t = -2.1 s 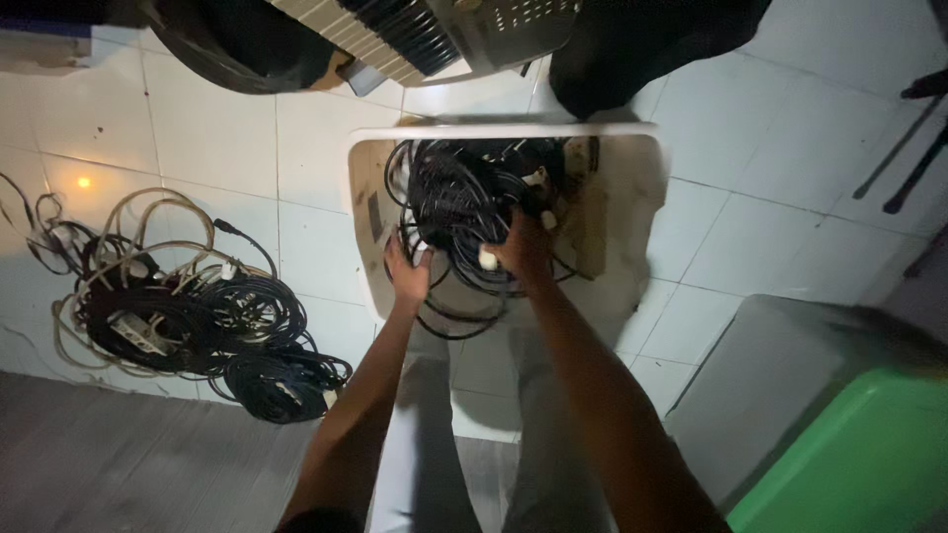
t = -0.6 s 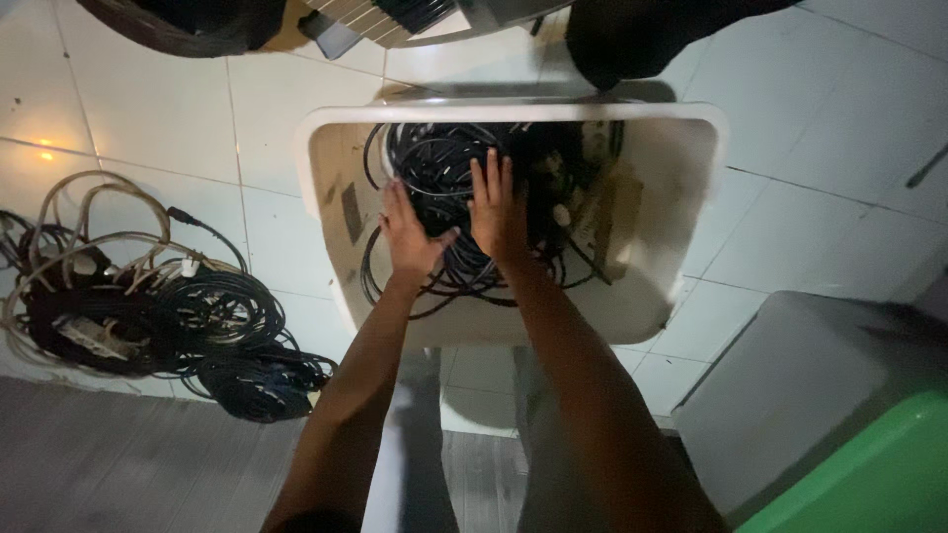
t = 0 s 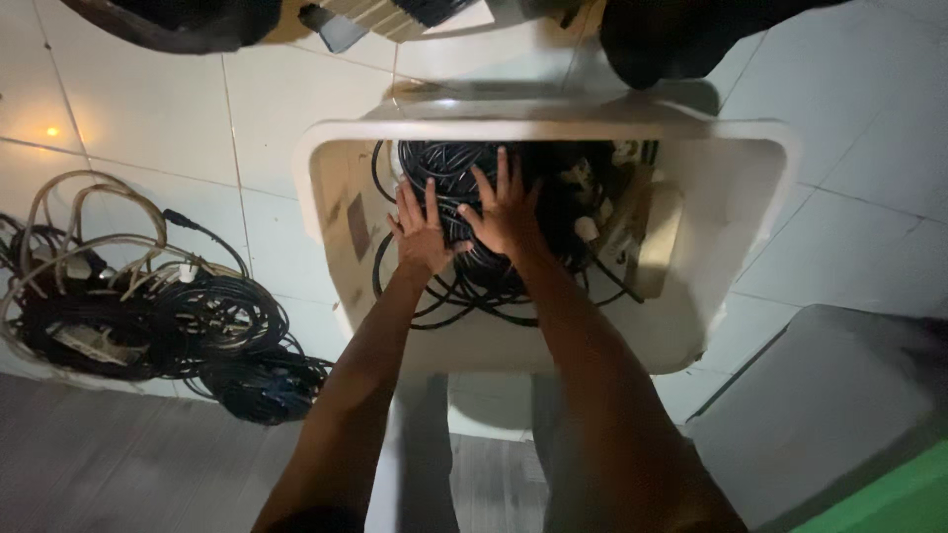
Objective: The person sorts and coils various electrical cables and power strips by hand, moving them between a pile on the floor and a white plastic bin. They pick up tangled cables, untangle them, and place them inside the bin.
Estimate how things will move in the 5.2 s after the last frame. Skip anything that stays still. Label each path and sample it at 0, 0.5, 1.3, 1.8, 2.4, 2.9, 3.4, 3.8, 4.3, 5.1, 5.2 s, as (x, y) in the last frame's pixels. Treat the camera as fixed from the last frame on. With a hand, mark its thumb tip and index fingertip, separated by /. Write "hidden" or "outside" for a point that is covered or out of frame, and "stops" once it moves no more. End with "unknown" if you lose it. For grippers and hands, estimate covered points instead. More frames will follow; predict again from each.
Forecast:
black cable bundle with white plug: (462, 210) (477, 190) (477, 190) (477, 190) (477, 190) (477, 190) (477, 190) (477, 190) (477, 190) hidden hidden
left hand: (473, 247)/(426, 178) (463, 259)/(439, 205) outside/(349, 423) unknown
right hand: (462, 211)/(476, 166) (462, 227)/(475, 178) (428, 516)/(521, 427) unknown

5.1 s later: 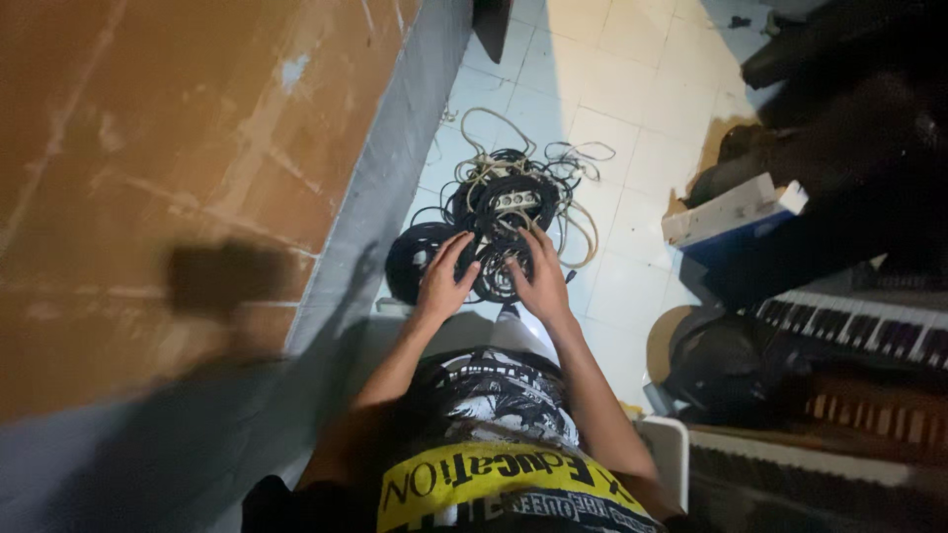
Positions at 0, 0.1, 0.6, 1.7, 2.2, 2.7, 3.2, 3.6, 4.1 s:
large black extension cord coil with blue tie: (424, 264) (424, 264) (424, 264) (424, 264) (424, 264) (424, 264) (461, 293) stops
left hand: (476, 264)/(469, 232) (486, 245)/(478, 214) (497, 225)/(488, 198) (492, 300)/(483, 285) (491, 323)/(482, 309) (492, 327)/(477, 310) (495, 334)/(484, 316) (487, 335)/(474, 317) (487, 333)/(472, 319)
right hand: (507, 261)/(522, 228) (515, 246)/(527, 212) (523, 220)/(529, 190) (505, 285)/(504, 269) (493, 312)/(496, 296) (481, 324)/(485, 306) (484, 321)/(485, 319) (481, 319)/(482, 318) (476, 325)/(479, 322)

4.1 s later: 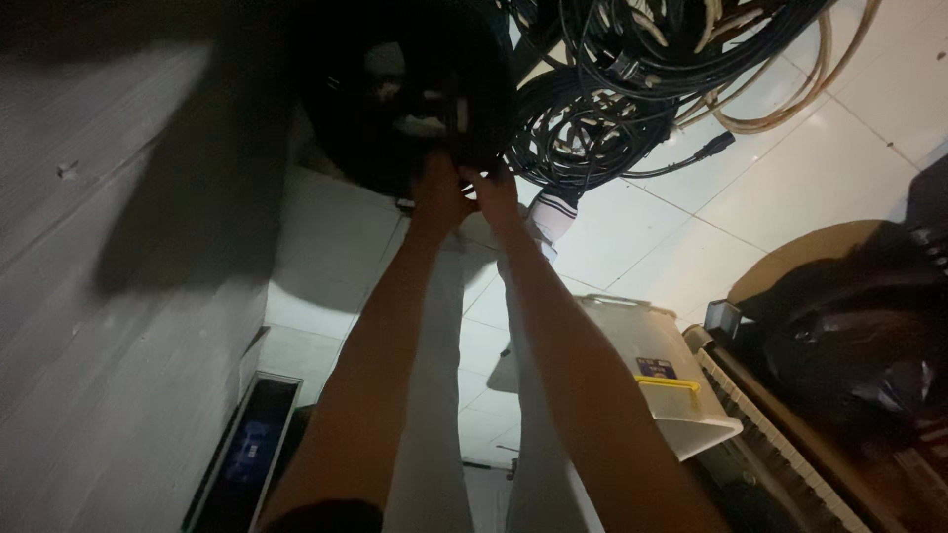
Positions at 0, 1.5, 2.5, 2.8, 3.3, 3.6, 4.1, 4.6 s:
large black extension cord coil with blue tie: (406, 86) (408, 136) (522, 159) (532, 143) (567, 135) (588, 110) (510, 72) (561, 48)
left hand: (483, 194)/(457, 154) (403, 239)/(391, 229) (324, 402)/(406, 338) unknown
right hand: (465, 169)/(477, 160) (408, 223)/(420, 206) (369, 453)/(402, 317) outside/(400, 383) unknown

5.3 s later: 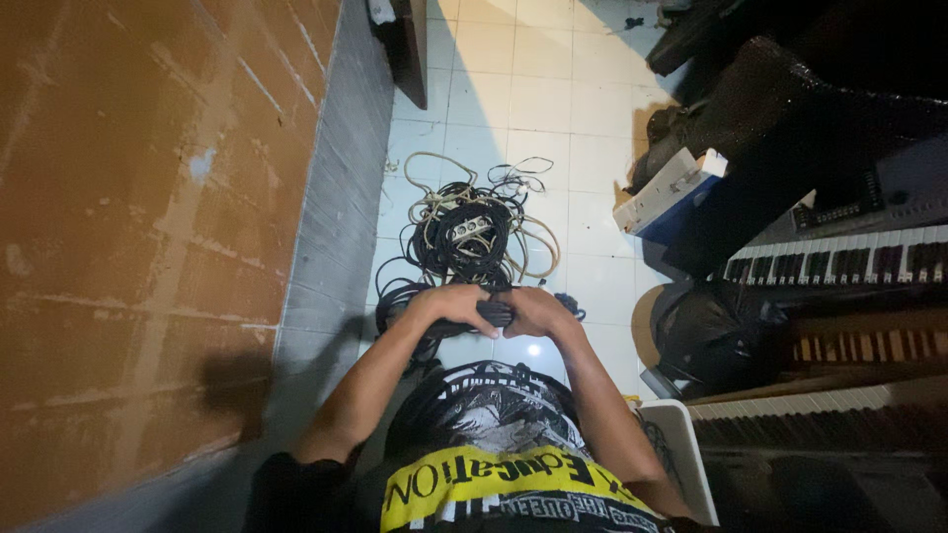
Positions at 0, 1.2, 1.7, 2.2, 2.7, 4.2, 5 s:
large black extension cord coil with blue tie: (481, 312) (549, 310) (582, 370) (620, 452) outside outside outside
left hand: (491, 338)/(486, 317) (540, 339)/(532, 315) (548, 332)/(542, 347) (584, 396)/(569, 409) (626, 468)/(623, 472) (665, 494)/(662, 501) (650, 494)/(654, 494)
right hand: (510, 337)/(498, 309) (557, 284)/(549, 285) (542, 372)/(543, 368) (548, 436)/(559, 427) (578, 524)/(603, 500) outside/(634, 530) (627, 530)/(640, 516)

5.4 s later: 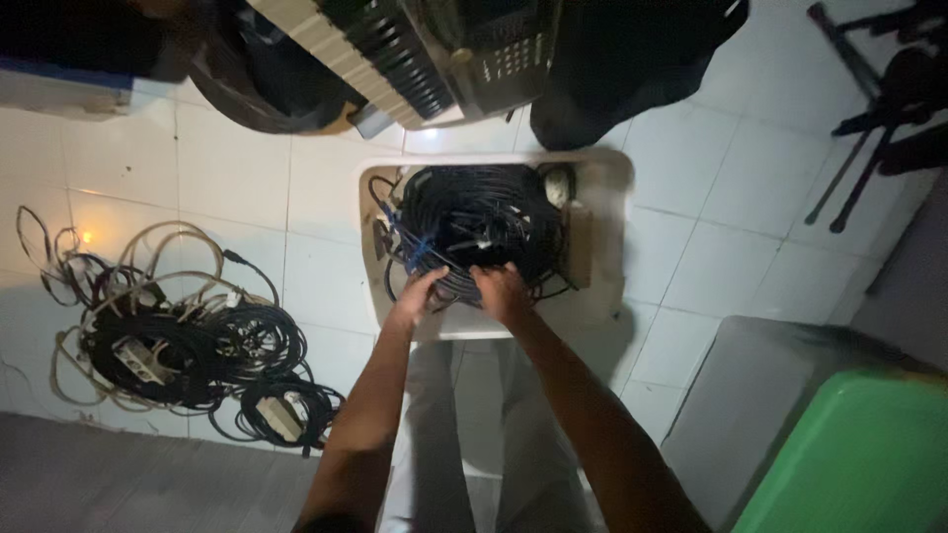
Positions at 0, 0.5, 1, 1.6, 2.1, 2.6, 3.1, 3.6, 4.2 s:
large black extension cord coil with blue tie: (477, 234) (481, 243) (493, 252) (491, 258) (486, 261) (472, 254) stops
left hand: (444, 270)/(444, 273) (449, 311)/(435, 311) (485, 320)/(485, 284) (460, 326)/(468, 283) (449, 314)/(461, 286) (447, 319)/(458, 285) (473, 341)/(459, 305) (436, 399)/(445, 348) (401, 491)/(385, 438)
right hand: (483, 286)/(476, 271) (496, 313)/(494, 304) (493, 288)/(502, 268) (487, 332)/(513, 285) (485, 329)/(507, 287) (480, 335)/(504, 289) (486, 334)/(499, 293) (478, 392)/(496, 341) (461, 449)/(499, 383)

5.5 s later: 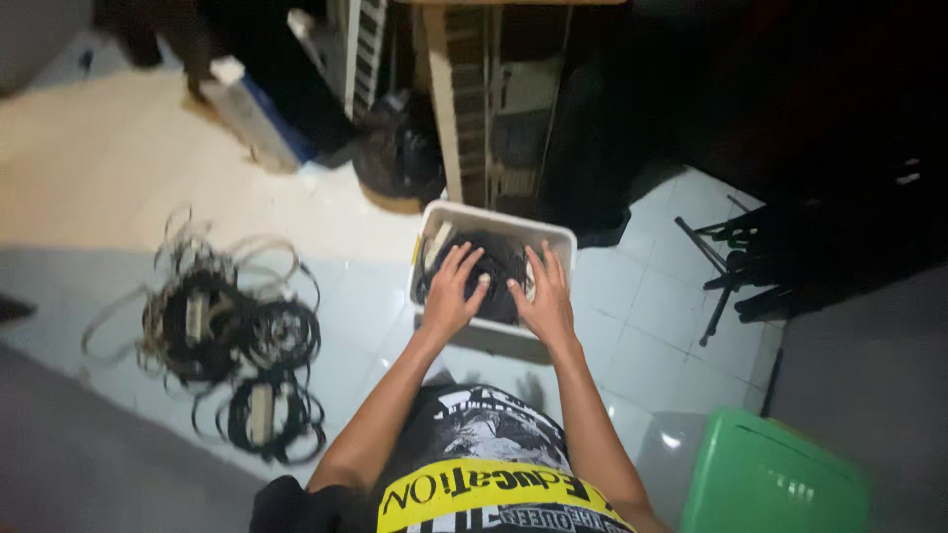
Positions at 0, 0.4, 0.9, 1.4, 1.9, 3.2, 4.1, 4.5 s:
left hand: (484, 283)/(478, 250) (453, 328)/(441, 295) (310, 381)/(282, 357) (168, 463)/(120, 454) (95, 453)/(43, 459) (118, 420)/(79, 426) (275, 387)/(264, 391) (315, 388)/(302, 393)
right hand: (512, 285)/(530, 249) (484, 310)/(495, 276) (335, 350)/(329, 308) (173, 449)/(143, 415) (103, 437)/(63, 414) (102, 404)/(73, 390) (279, 368)/(268, 366) (312, 372)/(305, 370)

